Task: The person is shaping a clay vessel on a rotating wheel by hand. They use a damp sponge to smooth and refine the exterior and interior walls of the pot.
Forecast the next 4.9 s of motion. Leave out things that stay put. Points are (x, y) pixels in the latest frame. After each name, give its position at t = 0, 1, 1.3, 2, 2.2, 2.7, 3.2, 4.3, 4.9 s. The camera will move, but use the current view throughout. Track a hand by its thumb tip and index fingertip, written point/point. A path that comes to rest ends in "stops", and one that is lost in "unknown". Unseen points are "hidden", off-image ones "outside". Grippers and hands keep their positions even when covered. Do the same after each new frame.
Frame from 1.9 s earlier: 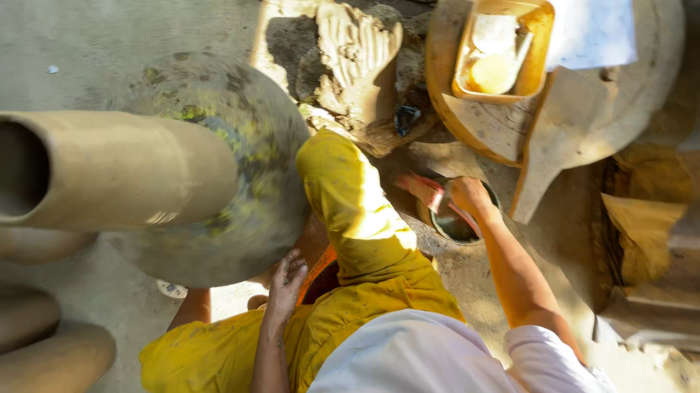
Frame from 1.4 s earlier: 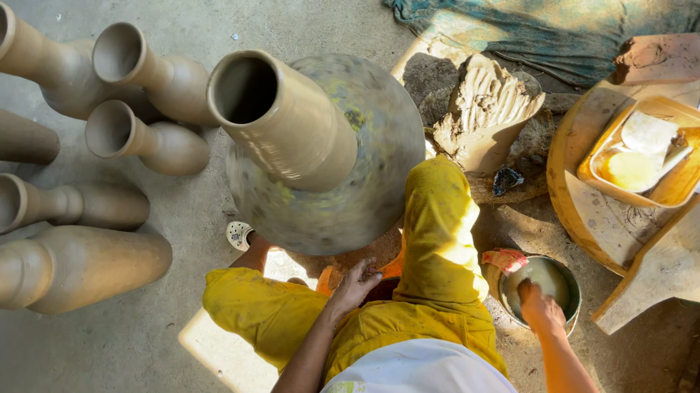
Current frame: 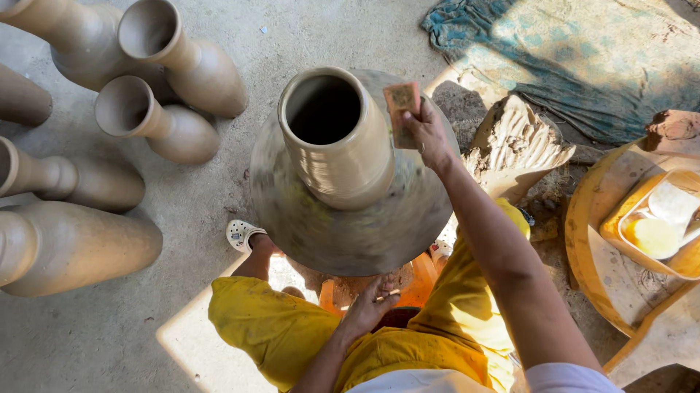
flat reddish scraper: (402, 114) (396, 121) (400, 124) (400, 131) (397, 136) (392, 129) (392, 129) (389, 130) (385, 129)
left hand: (397, 297)/(393, 276) (259, 214)/(250, 225) (295, 251)/(300, 247) (324, 126)/(335, 128) (324, 152)/(329, 157) (329, 147)/(333, 152) (323, 146)/(328, 151) (330, 146)/(338, 151) (334, 147)/(344, 151)
right hand: (402, 114)/(399, 102) (397, 125)/(393, 111) (399, 126)/(396, 111) (399, 134)/(396, 118) (398, 138)/(394, 122) (394, 130)/(390, 117) (394, 128)/(390, 117) (393, 132)/(387, 118) (387, 130)/(383, 117)

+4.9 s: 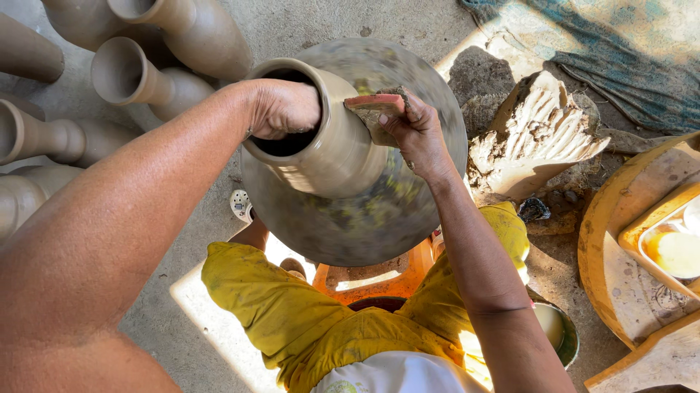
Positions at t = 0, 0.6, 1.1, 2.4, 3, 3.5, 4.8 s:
left hand: (316, 137)/(331, 140) (315, 143)/(341, 141) (306, 138)/(323, 138) (306, 139)/(319, 134) (306, 136)/(328, 128) (304, 138)/(316, 130) (301, 146)/(329, 139)
right hand: (379, 116)/(375, 101) (379, 119)/(373, 103) (377, 118)/(372, 100) (371, 119)/(368, 97) (373, 116)/(372, 91) (370, 115)/(369, 91) (369, 114)/(369, 85)

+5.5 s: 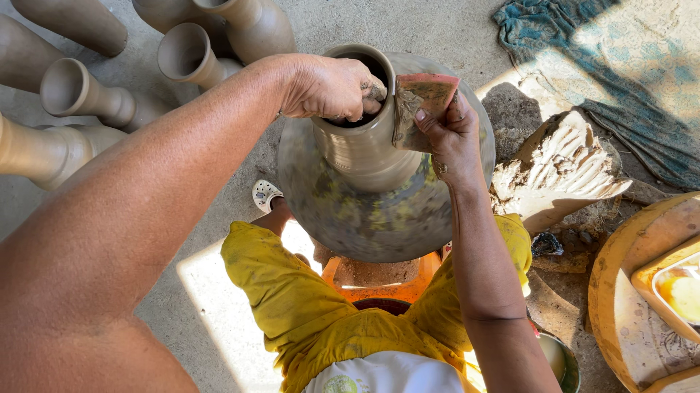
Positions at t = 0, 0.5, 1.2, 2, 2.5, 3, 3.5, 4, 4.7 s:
tall wet clay vessel: (366, 126) (366, 126) (364, 110) stops
flat reddish scraper: (423, 109) (424, 111) (437, 107) stops
left hand: (355, 127)/(384, 119) (357, 129)/(382, 124) (334, 97)/(373, 110) (293, 189)/(293, 200) (301, 200)/(273, 209) (315, 211)/(296, 228) (317, 207)/(298, 224) (337, 230)/(324, 235) (297, 210)/(296, 228)
right hand: (416, 110)/(422, 85) (418, 113)/(424, 89) (433, 110)/(436, 95) (431, 108)/(428, 89) (431, 109)/(428, 92) (431, 107)/(429, 90) (434, 110)/(434, 93) (433, 111)/(432, 95) (436, 115)/(434, 101)

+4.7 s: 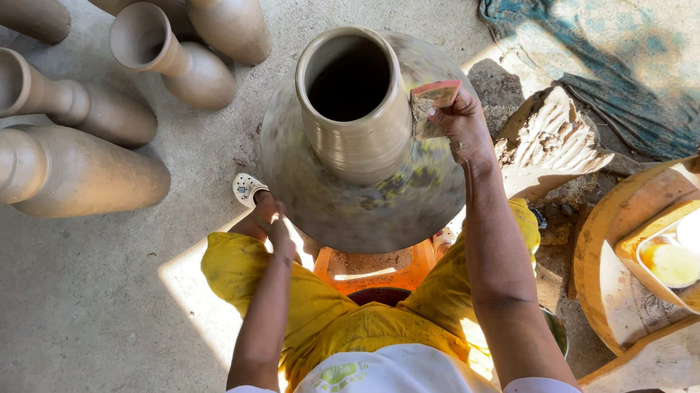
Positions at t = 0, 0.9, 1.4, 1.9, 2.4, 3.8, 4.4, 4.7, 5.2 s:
tall wet clay vessel: (354, 106) (367, 119) (367, 122) (368, 121) (371, 115) (366, 111) (365, 111) (376, 111) (376, 111)
round gray pottery wheel: (367, 145) (384, 148) stops
flat reddish scraper: (433, 108) (444, 114) (438, 110) (440, 110) (440, 108) (435, 114) (431, 119) (468, 102) (445, 132)
left hand: (287, 211)/(286, 229) (341, 103)/(362, 116) (359, 120)/(377, 132) (364, 122)/(381, 131) (365, 119)/(382, 127) (365, 122)/(381, 126) (358, 112)/(370, 116) unknown
right hand: (429, 113)/(427, 99) (433, 117)/(435, 101) (427, 116)/(429, 96) (429, 113)/(429, 96) (431, 112)/(429, 93) (426, 116)/(426, 98) (423, 120)/(425, 104) (457, 105)/(462, 88) (447, 126)/(451, 105)

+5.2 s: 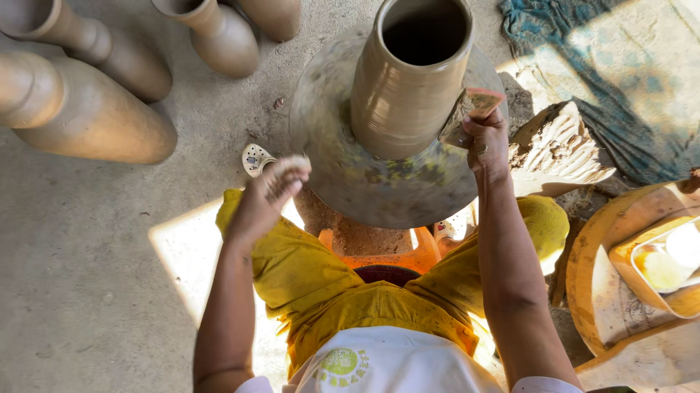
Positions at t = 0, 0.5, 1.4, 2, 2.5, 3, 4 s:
round gray pottery wheel: (396, 127) (396, 127) (396, 127) (396, 127) (396, 127) (396, 127) (405, 156)
flat reddish scraper: (470, 116) (501, 118) (558, 312) (540, 334) (526, 352) hidden hidden
left hand: (304, 184)/(312, 165) (320, 244)/(325, 224) (320, 234)/(325, 214) (344, 234)/(350, 216) (350, 237)/(356, 220) (353, 239)/(367, 224) (306, 169)/(283, 159)
right hand: (464, 119)/(471, 100) (497, 125)/(519, 102) (549, 287)/(555, 285) (522, 326)/(564, 329) (694, 246)/outside (509, 217)/(500, 184) (607, 181)/(616, 181)

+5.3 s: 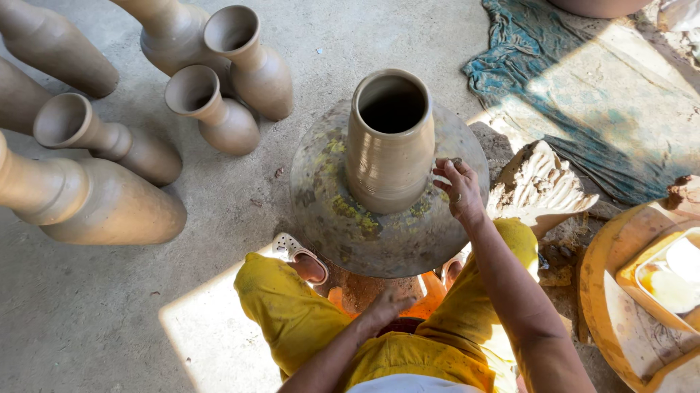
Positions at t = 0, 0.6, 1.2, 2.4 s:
tall wet clay vessel: (389, 141) (389, 141) (388, 139) (379, 111)
left hand: (416, 297)/(392, 268) (332, 220)/(299, 217) (332, 164)/(338, 149) (327, 164)/(345, 159)
right hand: (449, 160)/(440, 159) (433, 178)/(423, 172) (445, 171)/(427, 165) (431, 162)/(416, 161)

